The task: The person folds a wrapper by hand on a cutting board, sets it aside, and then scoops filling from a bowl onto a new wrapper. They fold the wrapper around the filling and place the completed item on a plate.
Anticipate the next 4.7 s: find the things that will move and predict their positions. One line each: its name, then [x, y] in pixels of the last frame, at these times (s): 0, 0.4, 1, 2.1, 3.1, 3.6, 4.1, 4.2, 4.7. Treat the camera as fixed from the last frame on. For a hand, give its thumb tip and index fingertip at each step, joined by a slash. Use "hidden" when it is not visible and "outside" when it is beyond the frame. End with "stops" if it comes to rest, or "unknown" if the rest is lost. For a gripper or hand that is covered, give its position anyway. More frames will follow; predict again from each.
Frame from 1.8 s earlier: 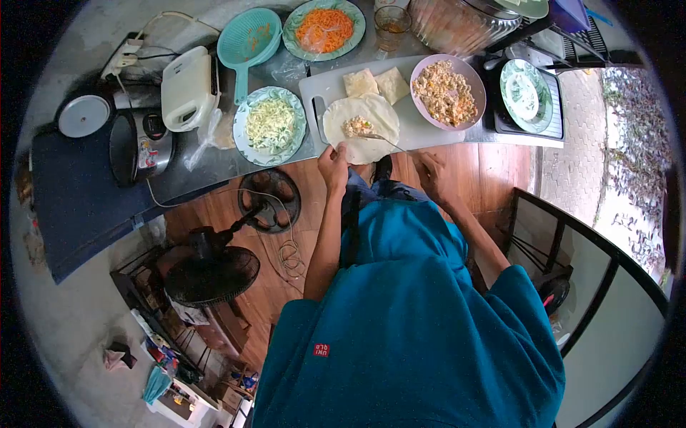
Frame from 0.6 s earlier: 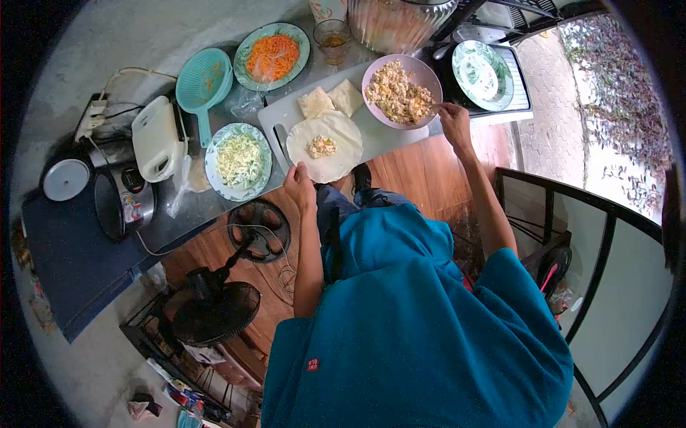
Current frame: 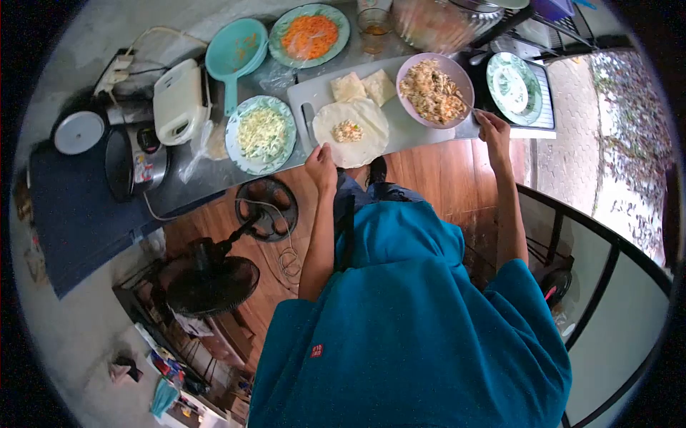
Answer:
metal spoon: [459, 103] [385, 134] [368, 137] [404, 113] [458, 104] stops
left hand: [327, 144]/[329, 147] [329, 144]/[329, 144] [330, 142]/[335, 143] [334, 140]/[331, 140] [351, 133]/[352, 128] [345, 147]/[339, 133] [337, 147]/[328, 136] [328, 147]/[327, 141] [331, 146]/[333, 152]
right hand: [479, 115]/[473, 112] [405, 145]/[403, 140] [391, 152]/[388, 144] [427, 139]/[426, 134] [472, 117]/[483, 116] [379, 139]/[384, 126] [348, 147]/[350, 139] [340, 161]/[340, 153] [463, 115]/[483, 113]

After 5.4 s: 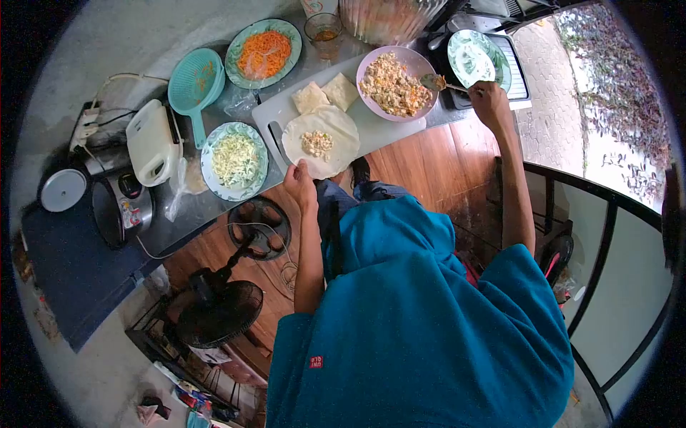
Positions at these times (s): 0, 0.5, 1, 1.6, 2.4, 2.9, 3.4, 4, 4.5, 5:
metal spoon: [451, 87] [439, 97] [445, 90] [432, 103] [417, 110] [417, 100] [424, 103] [417, 96] [411, 105] [336, 143]
right hand: [472, 89]/[472, 92] [451, 90]/[455, 93] [466, 84]/[466, 86] [456, 96]/[456, 98] [425, 111]/[429, 113] [440, 112]/[442, 114] [444, 109]/[444, 108] [437, 106]/[437, 109] [435, 114]/[434, 115] [360, 151]/[358, 145]

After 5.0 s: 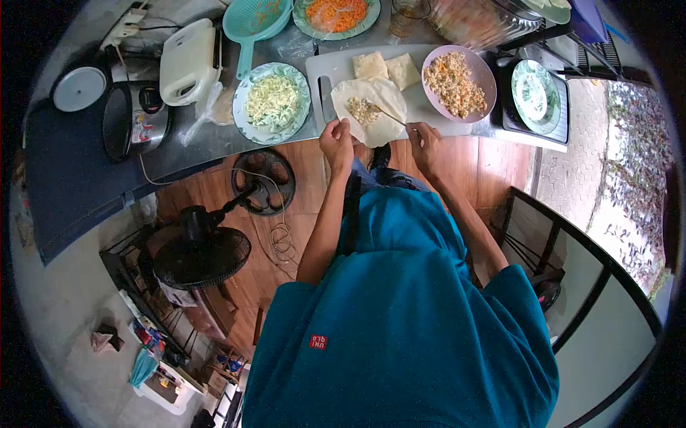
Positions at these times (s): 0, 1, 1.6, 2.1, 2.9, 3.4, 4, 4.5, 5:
metal spoon: [391, 117] [393, 119] [478, 104] [481, 109] stops
left hand: [346, 120]/[346, 122] [346, 119]/[346, 121] [361, 113]/[356, 112] [372, 111]/[367, 104] [362, 110]/[362, 108] [376, 137]/[367, 110] [379, 134]/[368, 109] [375, 133]/[366, 109] [363, 130]/[354, 109]
right hand: [408, 133]/[407, 127] [413, 132]/[414, 133] [490, 121]/[487, 122] [495, 124]/[501, 127] [373, 116]/[379, 117] [380, 112]/[386, 114] [394, 103]/[405, 101] [381, 105]/[386, 94] [370, 113]/[367, 102]

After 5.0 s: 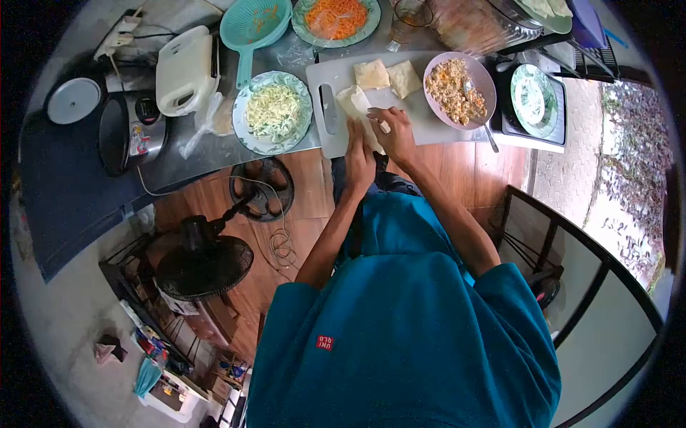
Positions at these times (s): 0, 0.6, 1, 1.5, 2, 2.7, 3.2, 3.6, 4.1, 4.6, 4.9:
left hand: [367, 139]/[357, 118] [354, 131]/[346, 120] [351, 125]/[342, 117] [349, 123]/[341, 116] [347, 122]/[341, 115] [347, 123]/[342, 116] [348, 125]/[344, 117] [346, 126]/[341, 119] [351, 114]/[347, 125] [365, 114]/[360, 118] [366, 108]/[362, 114]
right hand: [373, 123]/[370, 111] [363, 138]/[357, 125] [417, 127]/[416, 114] [506, 97]/[523, 92] [501, 99]/[512, 96] [505, 108]/[522, 101] [507, 111]/[516, 103] [511, 115]/[520, 101] [462, 129]/[464, 111] [371, 171]/[365, 145] [364, 156]/[361, 129]

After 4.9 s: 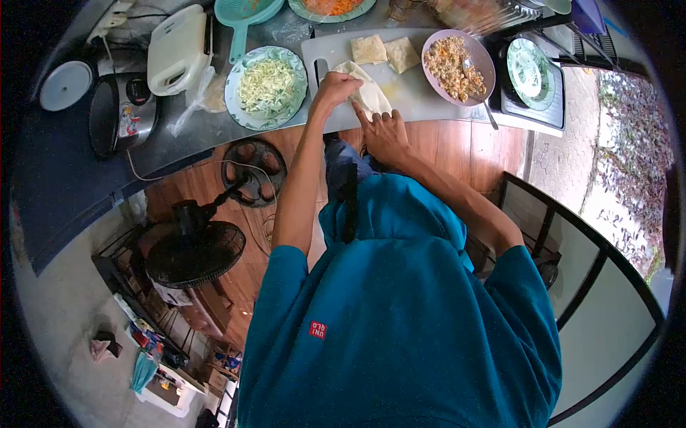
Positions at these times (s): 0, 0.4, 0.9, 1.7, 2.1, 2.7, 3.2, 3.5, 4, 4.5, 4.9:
round pastry wrapper: [364, 91] [363, 89] [362, 89] [358, 94] [355, 91] [366, 91] [372, 93] [377, 93] [375, 94] [379, 93] [368, 94]
left hand: [363, 82]/[358, 88] [360, 83]/[355, 91] [355, 85]/[353, 91] [348, 83]/[348, 82] [336, 90]/[332, 83] [368, 115]/[356, 91] [363, 100]/[368, 91] [362, 93]/[368, 86] [359, 93]/[363, 84] [370, 85]/[371, 81] [360, 119]/[350, 109]
right hand: [361, 130]/[357, 102] [368, 126]/[356, 96] [368, 128]/[354, 101] [365, 93]/[372, 74] [349, 97]/[357, 70] [381, 73]/[384, 53] [387, 75]/[393, 56] [391, 76]/[396, 58] [391, 73]/[397, 55] [390, 74]/[396, 55] [378, 80]/[379, 56]

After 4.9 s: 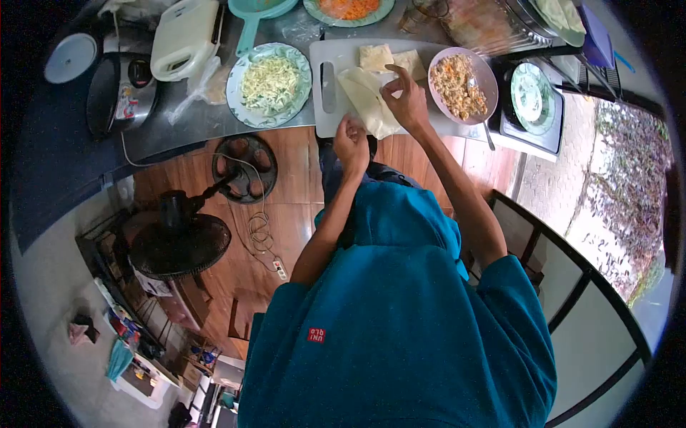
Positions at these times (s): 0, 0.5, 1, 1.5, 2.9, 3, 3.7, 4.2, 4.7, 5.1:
left hand: [360, 127]/[351, 116] [355, 115]/[341, 104] [352, 120]/[337, 106] [371, 130]/[352, 107] [351, 85]/[341, 70] [346, 84]/[338, 72] [358, 85]/[351, 77] [355, 77]/[349, 55] [368, 132]/[360, 107] [370, 141]/[375, 121]
right hand: [383, 90]/[387, 67] [358, 108]/[351, 85] [360, 115]/[349, 92] [400, 105]/[404, 80] [370, 110]/[369, 79] [369, 109]/[371, 78] [384, 118]/[392, 88] [387, 121]/[399, 93] stops

